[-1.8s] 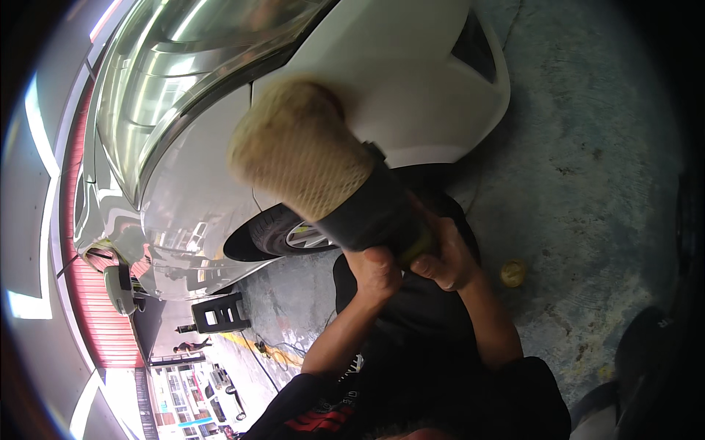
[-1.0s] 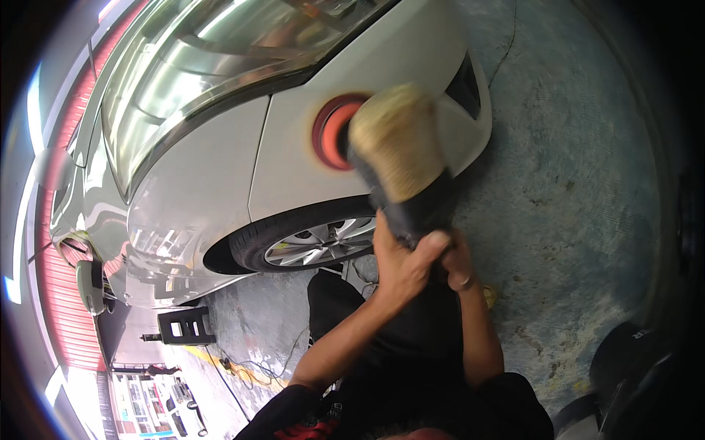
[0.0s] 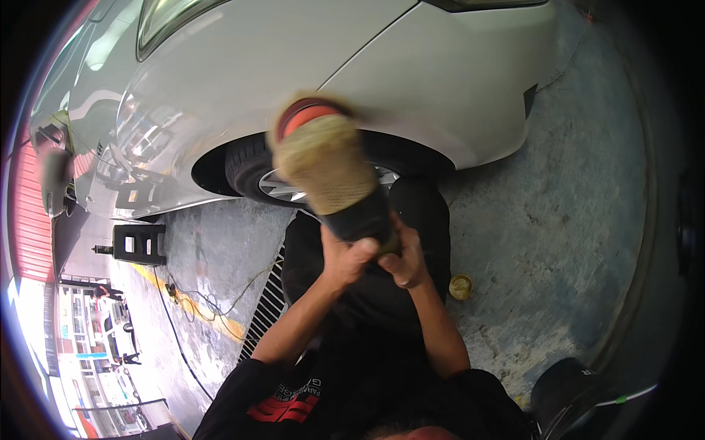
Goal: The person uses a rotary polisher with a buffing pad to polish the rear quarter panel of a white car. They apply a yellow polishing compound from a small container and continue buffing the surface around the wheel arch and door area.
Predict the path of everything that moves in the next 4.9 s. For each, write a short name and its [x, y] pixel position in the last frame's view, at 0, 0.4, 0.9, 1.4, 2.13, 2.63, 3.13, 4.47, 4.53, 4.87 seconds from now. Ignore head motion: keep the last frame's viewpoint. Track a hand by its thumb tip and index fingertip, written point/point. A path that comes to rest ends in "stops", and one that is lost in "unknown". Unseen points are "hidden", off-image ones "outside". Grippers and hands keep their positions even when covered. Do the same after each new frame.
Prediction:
rotary polisher with orange-red buffing pad: [336, 181] [424, 169] [381, 177] [280, 172] [290, 175] [345, 109] [185, 179] [229, 164] [211, 165] [212, 175]
left hand: [378, 246]/[383, 203] [429, 243]/[409, 183] [400, 250]/[389, 197] [305, 243]/[322, 172] [320, 244]/[342, 185] [341, 209]/[342, 135] [178, 235]/[220, 163] [220, 229]/[263, 170] [203, 232]/[253, 162] [211, 237]/[259, 164]
right hand: [382, 260]/[375, 211] [396, 256]/[392, 219] [366, 259]/[374, 209] [307, 252]/[325, 181] [326, 257]/[342, 201] [348, 226]/[349, 189] [235, 239]/[251, 188] [256, 243]/[273, 182] [250, 243]/[268, 185] [264, 243]/[284, 190]

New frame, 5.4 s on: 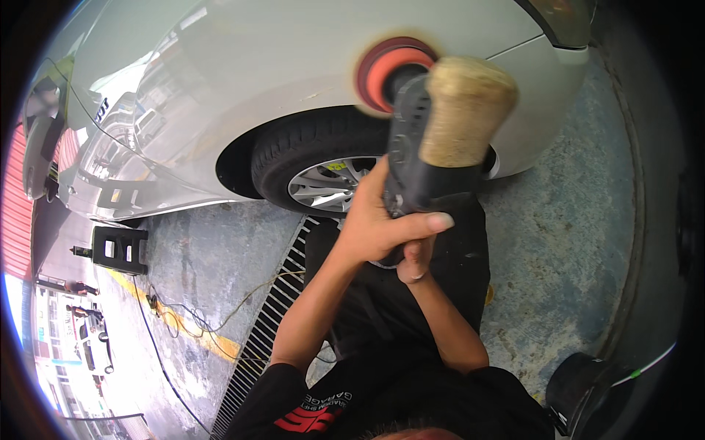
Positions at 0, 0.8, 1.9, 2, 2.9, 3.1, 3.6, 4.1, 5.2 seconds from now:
rotary polisher with orange-red buffing pad: [432, 143] [429, 147] [411, 156] [344, 154] [372, 149] [272, 180] [449, 153] [266, 181] [356, 139]
left hand: [444, 222]/[426, 160] [444, 230]/[431, 176] [418, 235]/[405, 171] [361, 234]/[360, 178] [367, 230]/[367, 166] [298, 240]/[318, 172] [432, 235]/[426, 161] [275, 235]/[317, 172] [367, 224]/[356, 162]
right hand: [409, 250]/[401, 191] [420, 252]/[411, 202] [396, 241]/[395, 195] [354, 237]/[356, 179] [364, 230]/[366, 182] [324, 234]/[332, 176] [396, 228]/[401, 187] [324, 235]/[337, 174] [349, 238]/[356, 190]

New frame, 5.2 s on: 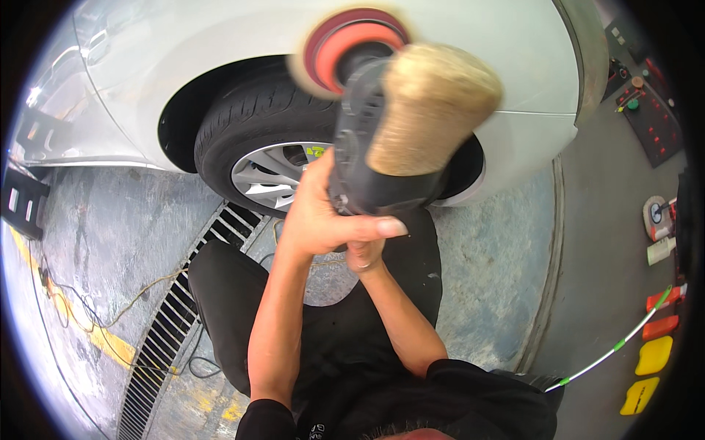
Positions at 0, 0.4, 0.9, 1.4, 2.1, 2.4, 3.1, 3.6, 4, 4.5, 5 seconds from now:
rotary polisher with orange-red buffing pad: [391, 126] [271, 131] [481, 171] [248, 134] [470, 143] [339, 118] [394, 160] [375, 173] [393, 172] [405, 165] [351, 134]
left hand: [395, 230]/[380, 152] [299, 226]/[333, 143] [466, 251]/[453, 181] [244, 223]/[320, 130] [464, 238]/[447, 152] [357, 221]/[355, 143] [413, 257]/[402, 192] [406, 262]/[385, 185] [421, 265]/[399, 174] [446, 261]/[417, 178] [406, 227]/[388, 174]
right hand: [347, 243]/[345, 186] [319, 240]/[335, 183] [429, 260]/[417, 203] [309, 252]/[336, 190] [366, 249]/[365, 228] [302, 234]/[313, 184] [351, 255]/[364, 202] [314, 271]/[332, 195] [346, 236]/[334, 195] [359, 250]/[361, 191] [324, 234]/[336, 178]

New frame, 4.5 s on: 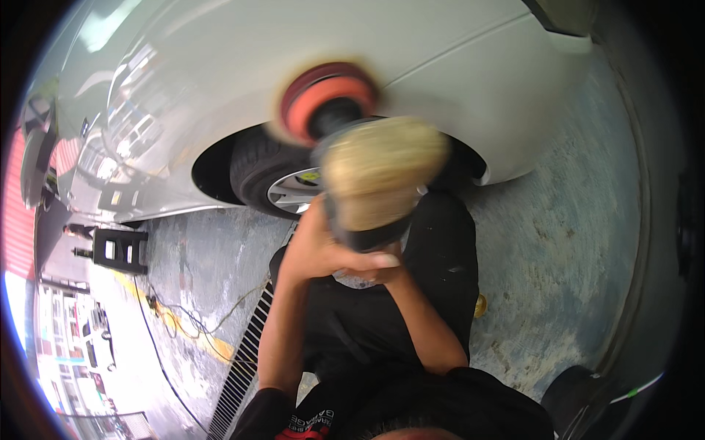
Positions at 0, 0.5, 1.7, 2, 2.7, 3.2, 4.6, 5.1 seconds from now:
rotary polisher with orange-red buffing pad: [361, 170] [302, 162] [300, 154] [237, 190] [308, 169] [353, 164] [419, 129] [288, 157]
left hand: [392, 265]/[374, 180] [341, 237]/[330, 190] [326, 240]/[322, 192] [271, 235]/[277, 185] [337, 249]/[339, 210] [389, 252]/[376, 195] [466, 245]/[436, 172] [344, 243]/[339, 198]
right hand: [339, 256]/[347, 199] [316, 245]/[324, 195] [309, 250]/[318, 194] [293, 254]/[298, 198] [326, 262]/[339, 201] [348, 264]/[363, 207] [394, 273]/[393, 202] [314, 273]/[332, 190]

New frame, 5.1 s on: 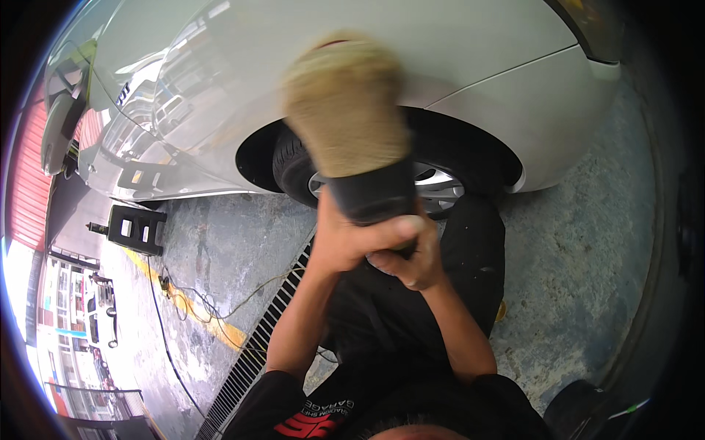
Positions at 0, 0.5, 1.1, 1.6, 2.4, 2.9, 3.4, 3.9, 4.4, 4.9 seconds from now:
rotary polisher with orange-red buffing pad: [358, 143] [350, 170] [276, 181] [455, 146] [563, 111] [502, 127] [271, 133] [506, 126] [486, 94] [301, 94]
left hand: [414, 228]/[405, 187] [408, 233]/[399, 171] [311, 222]/[327, 169] [500, 234]/[489, 189] [609, 197]/[574, 154] [557, 211]/[522, 164] [313, 186]/[328, 129] [543, 222]/[508, 155] [507, 193]/[472, 127] [287, 180]/[340, 109]
right hand: [370, 258]/[391, 181] [382, 256]/[399, 198] [332, 250]/[349, 198] [438, 254]/[463, 175] [543, 232]/[534, 177] [493, 245]/[488, 191] [320, 234]/[343, 174] [480, 247]/[468, 191] [461, 229]/[446, 180] [318, 219]/[345, 139]

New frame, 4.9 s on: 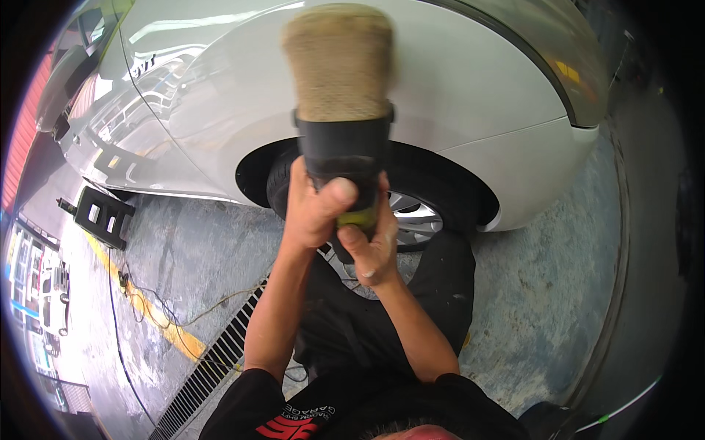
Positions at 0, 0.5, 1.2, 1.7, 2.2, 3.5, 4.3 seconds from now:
rotary polisher with orange-red buffing pad: [344, 119] [363, 136] [287, 124] [381, 139] [395, 156] [328, 161] [437, 165]
left hand: [342, 193]/[368, 139] [391, 209]/[407, 163] [227, 182]/[336, 123] [353, 213]/[412, 153] [409, 245]/[391, 167] [284, 237]/[361, 162] [446, 262]/[445, 173]
right hand: [339, 233]/[362, 166] [395, 255]/[412, 191] [313, 236]/[337, 168] [385, 263]/[398, 191] [403, 269]/[397, 193] [344, 261]/[342, 205] [424, 270]/[422, 200]

